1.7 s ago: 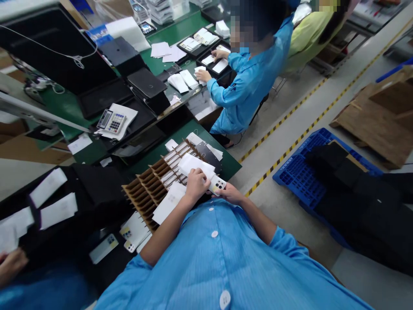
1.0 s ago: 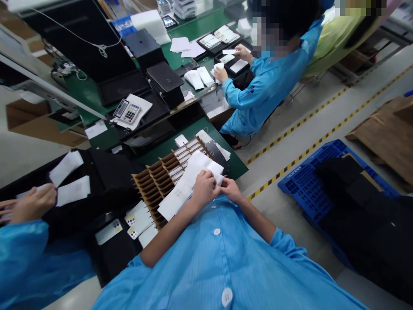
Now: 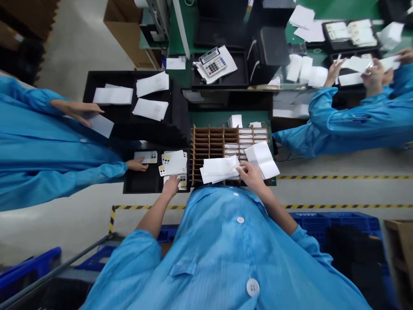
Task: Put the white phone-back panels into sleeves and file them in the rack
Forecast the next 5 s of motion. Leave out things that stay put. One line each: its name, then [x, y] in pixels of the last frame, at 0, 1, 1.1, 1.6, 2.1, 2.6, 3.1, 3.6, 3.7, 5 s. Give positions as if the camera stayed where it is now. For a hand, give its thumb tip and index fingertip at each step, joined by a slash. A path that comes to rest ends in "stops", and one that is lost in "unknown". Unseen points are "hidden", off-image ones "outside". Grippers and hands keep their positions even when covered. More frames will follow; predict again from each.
white phone-back panel: [175, 182] [250, 174] [273, 177] [291, 185] [287, 187] [278, 181] hidden hidden hidden hidden
white sleeve: [263, 160] [263, 160] [263, 160] [259, 156] [260, 156] [262, 157] [262, 163] [251, 165] [248, 163] [219, 166]
left hand: [176, 188]/[180, 183] [247, 178]/[249, 173] [261, 165]/[260, 166] [267, 171]/[265, 175] [268, 170]/[266, 173] [269, 173]/[266, 175] [273, 183]/[268, 181] [272, 182]/[268, 180] [267, 184]/[264, 183] [178, 186]/[181, 179]
right hand: [238, 168]/[238, 168] [258, 178]/[254, 176] [282, 181]/[277, 178] [300, 195]/[295, 192] [295, 197]/[290, 195] [285, 189]/[279, 186] [278, 185]/[277, 183] [271, 179]/[271, 173] [265, 180]/[264, 177] [229, 171]/[231, 168]

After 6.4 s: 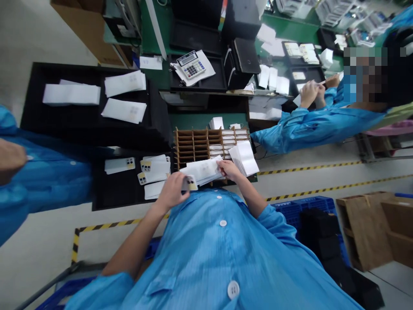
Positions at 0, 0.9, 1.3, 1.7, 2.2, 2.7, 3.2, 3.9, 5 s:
white phone-back panel: [183, 183] [269, 171] [276, 178] [276, 182] [273, 185] [273, 186] [272, 185] [267, 183] [261, 170]
white sleeve: [245, 158] [245, 156] [240, 153] [239, 154] [238, 154] [238, 154] [238, 154] [238, 154] [237, 158]
left hand: [186, 189]/[186, 176] [247, 169]/[248, 166] [249, 170]/[247, 172] [249, 170]/[246, 171] [249, 170]/[246, 171] [248, 169]/[246, 170] [249, 167]/[246, 169] [249, 167]/[245, 168] [248, 173]/[247, 175]
right hand: [214, 161]/[220, 168] [273, 180]/[269, 179] [281, 187]/[276, 187] [281, 192]/[275, 192] [278, 195]/[270, 194] [276, 197]/[267, 195] [274, 196]/[265, 194] [269, 191]/[260, 191] [258, 179]/[248, 180]

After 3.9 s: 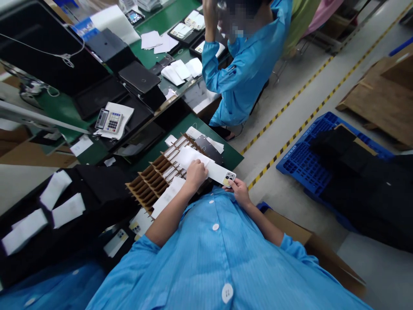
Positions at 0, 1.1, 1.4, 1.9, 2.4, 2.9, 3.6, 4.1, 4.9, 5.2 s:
white phone-back panel: [221, 174] [205, 169] hidden hidden hidden hidden hidden hidden hidden hidden
white phone-back panel: [154, 240] [154, 240] [154, 240] [154, 240] [158, 243] [156, 240] [174, 194] [231, 165] [228, 170] [225, 172]
white sleeve: [194, 160] [196, 164] [193, 167] [183, 191] [180, 198] [175, 200] [168, 200] stops
left hand: [203, 169]/[204, 171] [205, 175]/[206, 177] [210, 179]/[210, 180] [156, 207]/[160, 207] [158, 245]/[161, 235] [157, 249]/[157, 233] [175, 212]/[180, 196] [208, 169]/[207, 171] stops
right hand: [228, 179]/[226, 181] [209, 178]/[208, 182] [205, 176]/[205, 169] [186, 189]/[188, 189] [179, 189]/[180, 187] [176, 193]/[176, 189] [179, 198]/[181, 197] [239, 163]/[239, 167] [236, 171]/[235, 174] [232, 173]/[231, 176]

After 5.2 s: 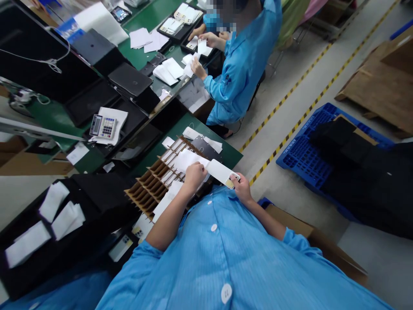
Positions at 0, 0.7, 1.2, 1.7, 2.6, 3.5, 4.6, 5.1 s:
white phone-back panel: [224, 174] [211, 176] hidden hidden hidden hidden hidden hidden
white sleeve: [192, 164] [194, 164] [194, 169] [177, 198] [179, 199] [180, 201] hidden hidden
stack of sleeved panels: [168, 203] [168, 203] [168, 203] [168, 203] [179, 203] [179, 203] [173, 205] [175, 191]
left hand: [203, 170]/[204, 173] [205, 175]/[205, 178] [207, 181]/[206, 186] [199, 194]/[200, 195] [182, 214]/[172, 198] [182, 213]/[173, 197] [183, 213]/[156, 198] [179, 205]/[162, 187]
right hand: [231, 175]/[230, 177] [216, 174]/[215, 175] [206, 184]/[206, 177] [193, 192]/[194, 188] [181, 191]/[180, 181] [175, 188]/[180, 186] [174, 228]/[156, 202] [172, 204]/[170, 178]

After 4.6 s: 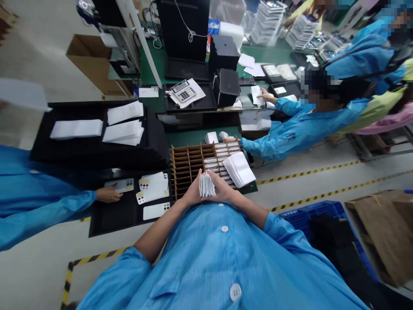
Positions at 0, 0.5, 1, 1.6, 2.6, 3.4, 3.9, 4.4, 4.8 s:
white phone-back panel: [156, 211] [156, 211] [156, 211] [157, 213] [245, 194] [266, 191] [263, 188] [260, 184] hidden
stack of sleeved panels: [207, 184] [215, 175] [208, 177] stops
left hand: [211, 197]/[199, 168] [208, 188]/[209, 164] [171, 184]/[174, 177] [162, 213]/[163, 208] [251, 187]/[251, 190] [248, 177]/[247, 180] [248, 173]/[248, 175] [249, 174]/[248, 177] [250, 182]/[249, 184]
right hand: [203, 202]/[203, 171] [218, 182]/[225, 162] [247, 180]/[247, 175] [223, 187]/[222, 182] [256, 196]/[250, 197] [272, 198]/[267, 197] [268, 195]/[263, 194] [265, 188]/[259, 188] [253, 183]/[249, 186]

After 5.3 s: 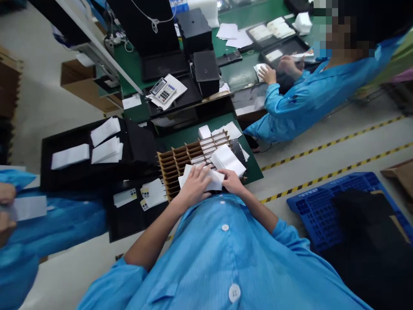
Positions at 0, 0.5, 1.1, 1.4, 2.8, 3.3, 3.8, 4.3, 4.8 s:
white sleeve: [205, 177] [196, 179] [182, 188] [182, 188] [182, 188] [182, 188] [182, 188] [195, 180] [198, 180]
stack of sleeved panels: [196, 181] [196, 181] [182, 189] [182, 189] [182, 189] [182, 189] [182, 189] [195, 181] [198, 181]
stack of empty white sleeves: [228, 162] [225, 165] [223, 166] [193, 178] [79, 158] [70, 157] [62, 155] stops
left hand: [210, 191]/[214, 183] [197, 189]/[197, 180] [203, 190]/[201, 177] [185, 186]/[184, 174] [71, 162]/[69, 164] unknown
right hand: [217, 182]/[212, 176] [225, 170]/[235, 154] [219, 169]/[222, 158] [190, 183]/[189, 167] [179, 189]/[187, 178] [181, 191]/[190, 183] [186, 190]/[192, 183] [204, 179]/[209, 165] [205, 171]/[205, 168]

